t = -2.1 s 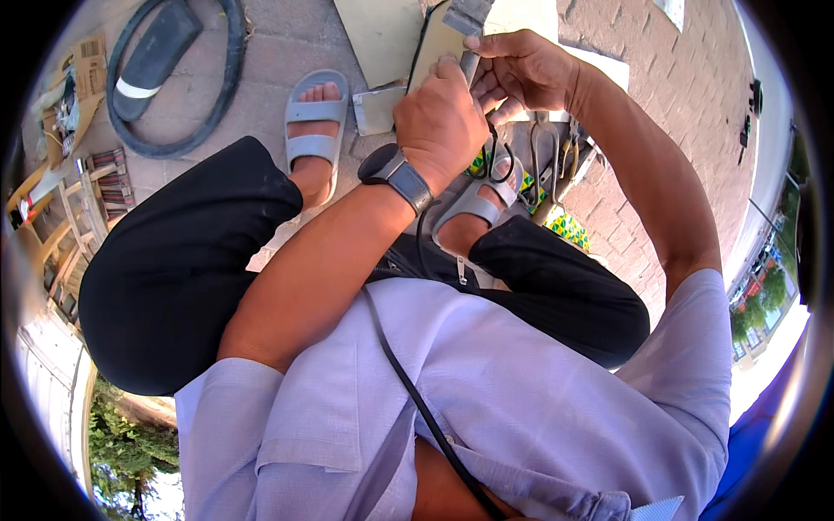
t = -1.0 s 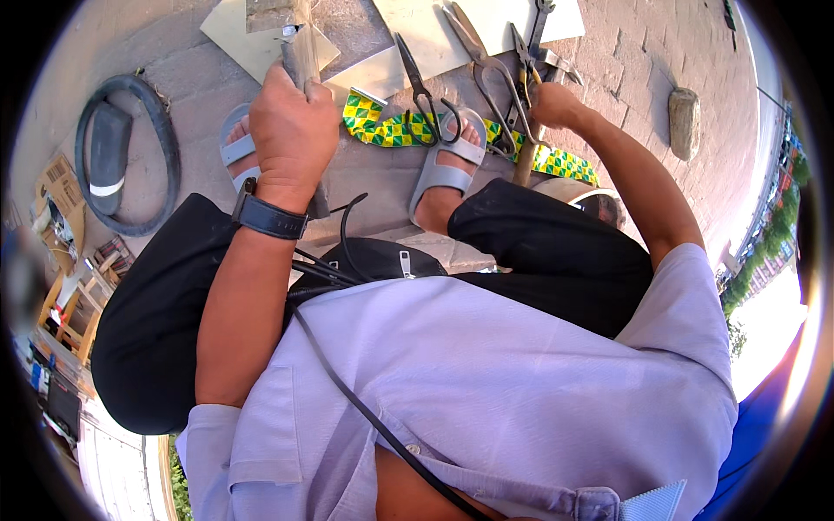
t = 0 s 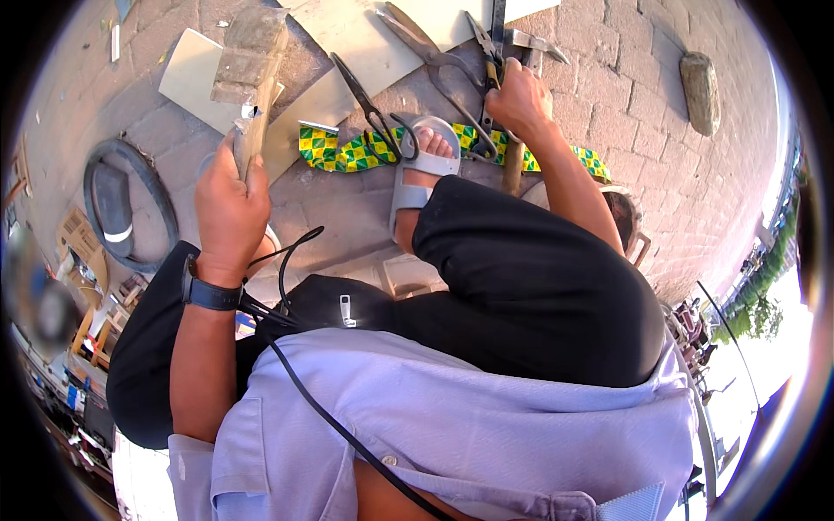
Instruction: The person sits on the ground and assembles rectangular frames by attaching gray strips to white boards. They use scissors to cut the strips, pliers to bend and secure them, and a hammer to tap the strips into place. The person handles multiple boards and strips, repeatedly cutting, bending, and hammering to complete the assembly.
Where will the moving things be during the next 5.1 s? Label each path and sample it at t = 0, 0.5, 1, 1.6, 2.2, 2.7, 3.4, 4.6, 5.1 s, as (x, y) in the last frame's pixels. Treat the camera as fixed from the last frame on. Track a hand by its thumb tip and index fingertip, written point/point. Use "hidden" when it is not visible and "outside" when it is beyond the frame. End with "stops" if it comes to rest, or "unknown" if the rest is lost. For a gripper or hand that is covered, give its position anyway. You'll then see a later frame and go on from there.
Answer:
white board edged with gray strips: (258, 98) (238, 124) (238, 124) (236, 125) (234, 129) (231, 133) (229, 138) (219, 148) (221, 147)
claw hammer with wooden handle: (524, 104) (524, 104) (537, 104) (642, 64) (284, 105) (293, 112) (279, 118) (282, 125) (249, 107)
left hand: (254, 160)/(240, 133) (241, 154)/(230, 126) (239, 155)/(228, 127) (227, 155)/(221, 130) (216, 144)/(213, 132) (217, 142)/(212, 134) (217, 143)/(212, 135) (203, 145)/(202, 131) (204, 143)/(200, 137)
right hand: (494, 88)/(511, 77) (526, 91)/(528, 97) (543, 86)/(539, 91) (657, 16)/(656, 6) (304, 126)/(311, 75) (336, 133)/(333, 79) (320, 125)/(306, 79) (317, 127)/(299, 87) (284, 120)/(271, 75)

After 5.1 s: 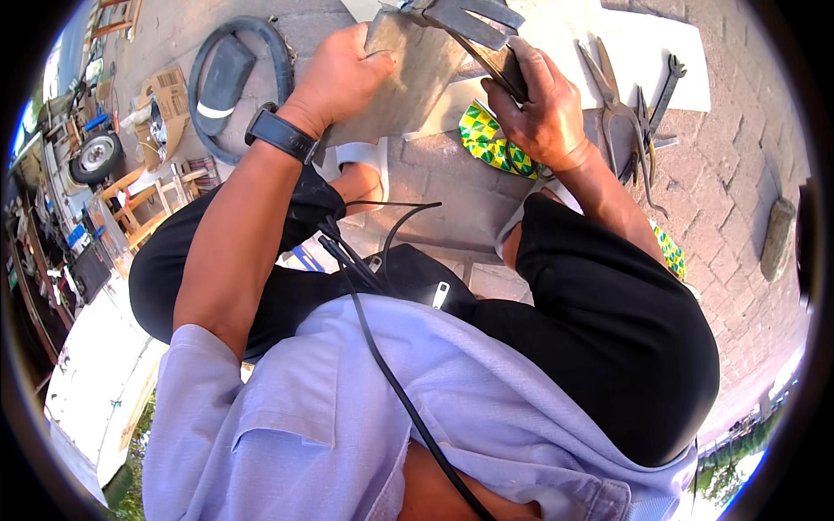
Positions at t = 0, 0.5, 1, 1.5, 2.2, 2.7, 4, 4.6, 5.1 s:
white board edged with gray strips: (407, 76) (428, 66) (431, 71) (457, 63) (461, 64) (458, 59) (469, 48) (457, 60) (475, 51)
claw hammer with wooden handle: (495, 55) (515, 53) (523, 65) (561, 78) (559, 77) (567, 64) (609, 80) (566, 91) (610, 81)
left hand: (395, 60)/(387, 54) (413, 66)/(402, 57) (419, 66)/(403, 59) (441, 79)/(431, 74) (447, 84)/(439, 76) (443, 81)/(427, 75) (449, 73)/(431, 69) (452, 76)/(433, 71) (454, 78)/(435, 68)
right hand: (491, 87)/(507, 42) (505, 82)/(526, 33) (515, 94)/(533, 44) (560, 108)/(578, 47) (558, 113)/(571, 50) (565, 88)/(570, 48) (597, 69)/(575, 53) (581, 90)/(563, 76) (599, 65)/(576, 49)

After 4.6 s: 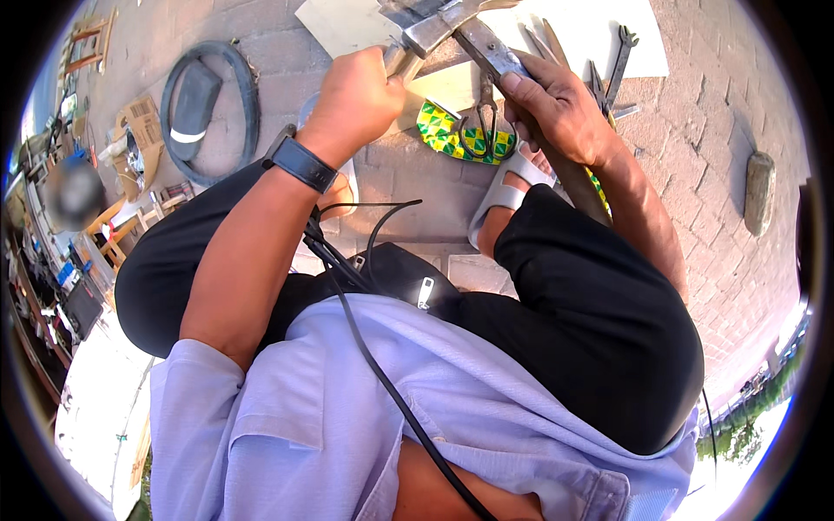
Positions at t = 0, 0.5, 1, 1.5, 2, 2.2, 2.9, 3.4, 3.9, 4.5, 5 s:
white board edged with gray strips: (404, 59) (420, 48) (410, 56) (411, 46) (425, 52) (417, 53) (403, 53) (398, 52) (387, 70) (390, 67) (416, 55)
claw hammer with wooden handle: (508, 72) (549, 55) (505, 53) (538, 36) (514, 34) (513, 29) (529, 35) outside outside outside (574, 41)
left hand: (400, 74)/(383, 73) (403, 76)/(385, 70) (403, 78)/(390, 77) (405, 81)/(397, 78) (416, 82)/(408, 73) (412, 83)/(397, 66) (424, 84)/(411, 77) (420, 81)/(409, 79) (430, 89)/(419, 93) (432, 91)/(423, 93) (413, 74)/(401, 73)
right hand: (520, 68)/(505, 58) (534, 41)/(514, 31) (512, 55)/(494, 38) (522, 49)/(506, 26) (521, 45)/(509, 24) (519, 41)/(510, 24) (533, 46)/(525, 35) (517, 4)/outside outside outside (575, 63)/(570, 19)

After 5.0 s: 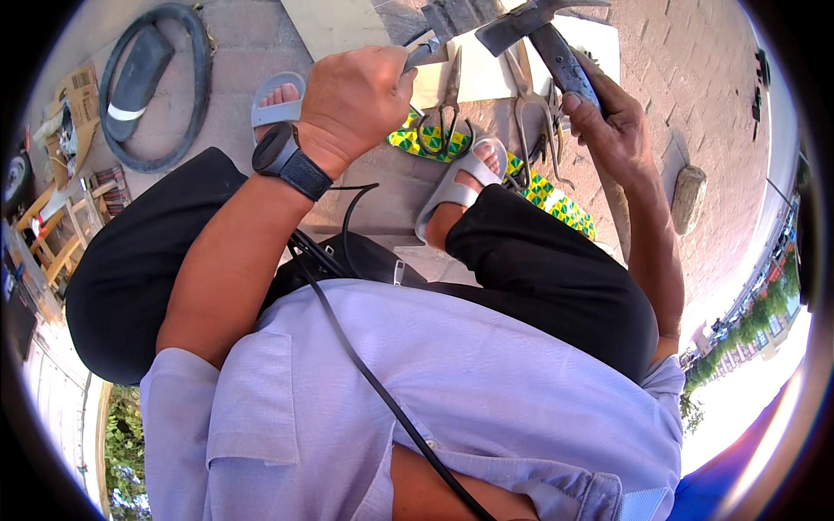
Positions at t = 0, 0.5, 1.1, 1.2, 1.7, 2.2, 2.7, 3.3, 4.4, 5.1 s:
white board edged with gray strips: (420, 55) (413, 53) (409, 62) (407, 61) (417, 58) (417, 59) (413, 51) (403, 56) (430, 73) (442, 86)
claw hammer with wooden handle: (568, 76) (532, 72) (517, 81) (512, 77) (539, 45) outside (563, 24) (513, 78) (541, 131) (514, 165)
left hand: (412, 73)/(399, 70) (405, 70)/(394, 67) (409, 73)/(391, 72) (411, 71)/(396, 68) (409, 76)/(398, 69) (410, 82)/(401, 74) (409, 73)/(390, 71) (396, 67)/(379, 67) (422, 94)/(412, 87) (455, 143)/(456, 100)
right hand: (567, 95)/(567, 55) (528, 107)/(545, 53) (518, 117)/(529, 59) (524, 114)/(528, 53) (548, 85)/(546, 27) (541, 12)/outside (557, 28)/(534, 0) (529, 101)/(518, 63) (542, 124)/(534, 115) (516, 86)/(484, 85)

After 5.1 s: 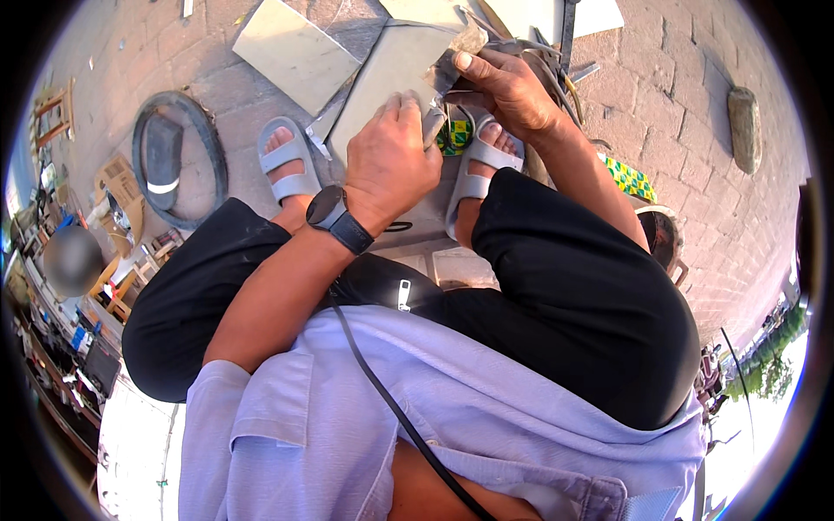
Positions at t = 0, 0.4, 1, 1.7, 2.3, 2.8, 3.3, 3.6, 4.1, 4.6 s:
white board edged with gray strips: (391, 85) (378, 74) (380, 92) (395, 95) (389, 84) (345, 29) (329, 10) (323, 12) (321, 16) (360, 35)
left hand: (428, 137)/(411, 92) (388, 127)/(379, 82) (438, 146)/(417, 92) (418, 35)/(420, 25) (423, 30)/(418, 19) outside outside outside outside (261, 10)/(282, 4)
right hand: (465, 50)/(445, 62) (409, 30)/(406, 48) (469, 49)/(441, 57) (462, 64)/(450, 60) (436, 56)/(438, 46) outside outside outside (468, 20)/outside (455, 22)/(438, 23)

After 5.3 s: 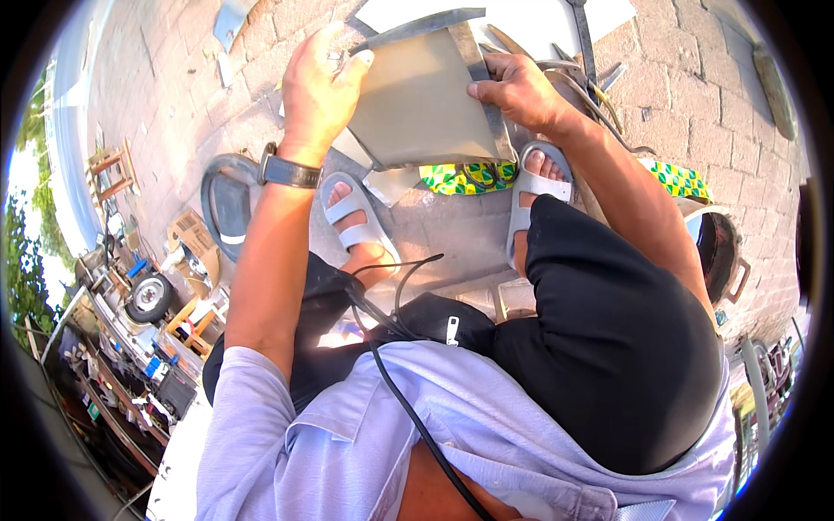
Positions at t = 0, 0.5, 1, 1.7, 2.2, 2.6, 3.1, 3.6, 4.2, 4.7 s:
white board edged with gray strips: (417, 98) (389, 112) (360, 126) (391, 116) (400, 112) (412, 108) (386, 126) (401, 119) (397, 121) (404, 123)
claw hammer with wooden handle: (573, 137) (573, 137) (573, 137) (573, 137) (557, 123) (558, 132) (555, 137) (552, 115) (520, 124) (518, 135)
black scissors: (480, 175) (480, 175) (475, 134) (502, 110) stops
left hand: (364, 58)/(339, 31) (415, 71)/(402, 59) (369, 63)/(354, 53) (397, 61)/(373, 45) (404, 65)/(376, 58) (412, 72)/(383, 62) (407, 95)/(392, 83) (415, 89)/(392, 87) (404, 82)/(396, 72) (406, 86)/(386, 81)
right hand: (472, 90)/(466, 84) (447, 99)/(432, 85) (486, 142)/(498, 123) (516, 134)/(519, 115) (564, 149)/(574, 124) (562, 153)/(562, 153) (558, 154)/(555, 158) (574, 163)/(571, 125) (547, 155)/(552, 116) (557, 167)/(549, 116)

